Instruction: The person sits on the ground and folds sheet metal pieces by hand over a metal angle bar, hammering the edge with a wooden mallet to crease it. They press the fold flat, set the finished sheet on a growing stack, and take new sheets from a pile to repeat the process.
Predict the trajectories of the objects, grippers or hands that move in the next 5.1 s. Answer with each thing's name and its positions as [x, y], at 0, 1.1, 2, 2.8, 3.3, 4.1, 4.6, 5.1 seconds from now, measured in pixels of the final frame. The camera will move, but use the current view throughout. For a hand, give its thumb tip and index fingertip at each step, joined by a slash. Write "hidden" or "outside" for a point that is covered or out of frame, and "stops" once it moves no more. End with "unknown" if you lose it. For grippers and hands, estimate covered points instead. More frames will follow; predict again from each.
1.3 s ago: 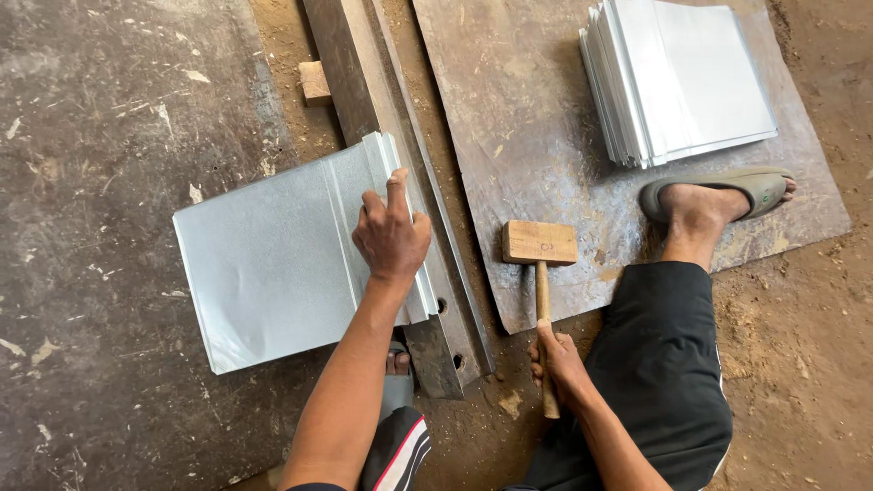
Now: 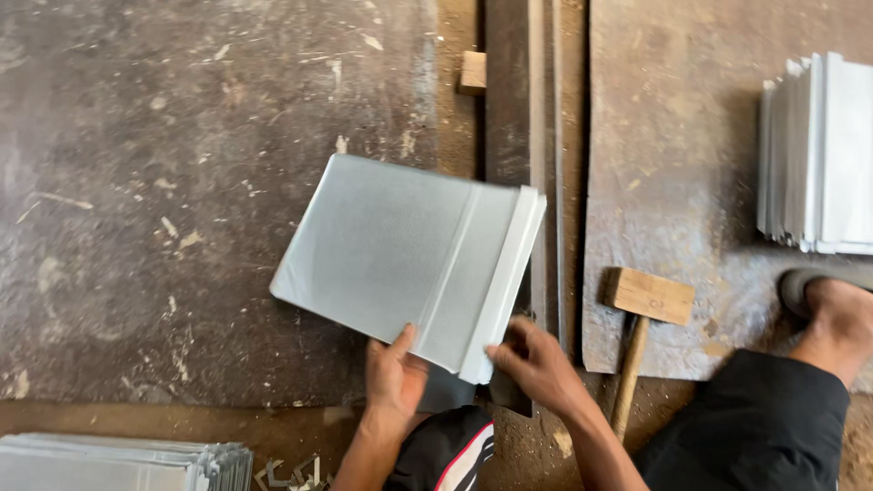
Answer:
folded metal sheet: [409, 262] outside [106, 254] [133, 264] [172, 289] stops
folded metal sheet: [96, 475] [96, 475] [96, 475] [96, 475] [96, 475] outside outside [390, 218]
left hand: [403, 329]/[401, 309] outside outside [218, 303]/[199, 277] outside outside outside/[3, 443] [531, 326]/[524, 316]
right hand: [493, 349]/[495, 336] [629, 416]/[619, 414] [612, 415]/[609, 416] [639, 409]/[635, 410] [658, 416]/[654, 425] [673, 408]/[670, 416] [644, 408]/[647, 388] [492, 351]/[494, 345]

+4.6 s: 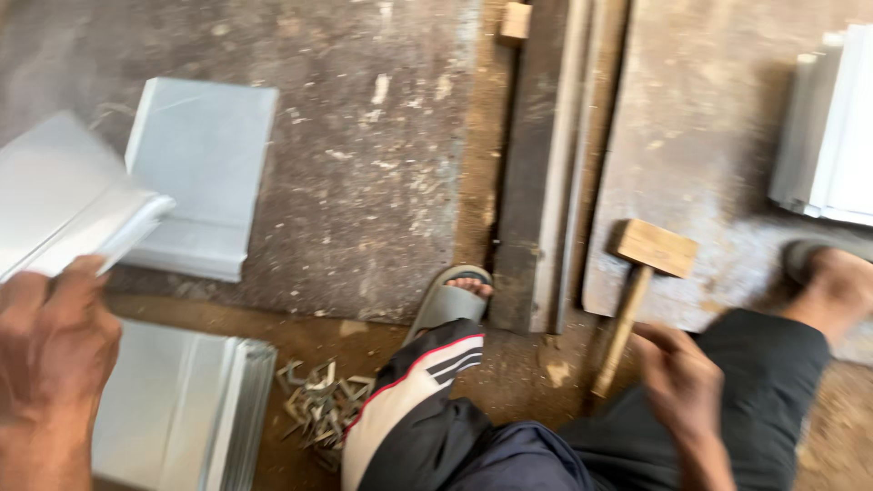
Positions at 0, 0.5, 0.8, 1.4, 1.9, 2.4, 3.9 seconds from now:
wooden mallet: [645, 271] [645, 271] [645, 271] [645, 271] [644, 280] [581, 285] [634, 313]
folded metal sheet: [65, 205] [429, 126] [493, 174] [452, 167] [442, 163] stops
left hand: [88, 299]/[93, 282] [541, 242]/[536, 233] [525, 235]/[539, 210] [550, 196]/[548, 155] [548, 164]/[561, 162] [550, 165]/[555, 172] [557, 157]/[559, 165]
right hand: [637, 339]/[642, 323] [504, 272]/[505, 269] [565, 262]/[582, 250] [608, 293]/[635, 294] [614, 339]/[602, 359] [569, 360]/[563, 381] [592, 373]/[574, 387]

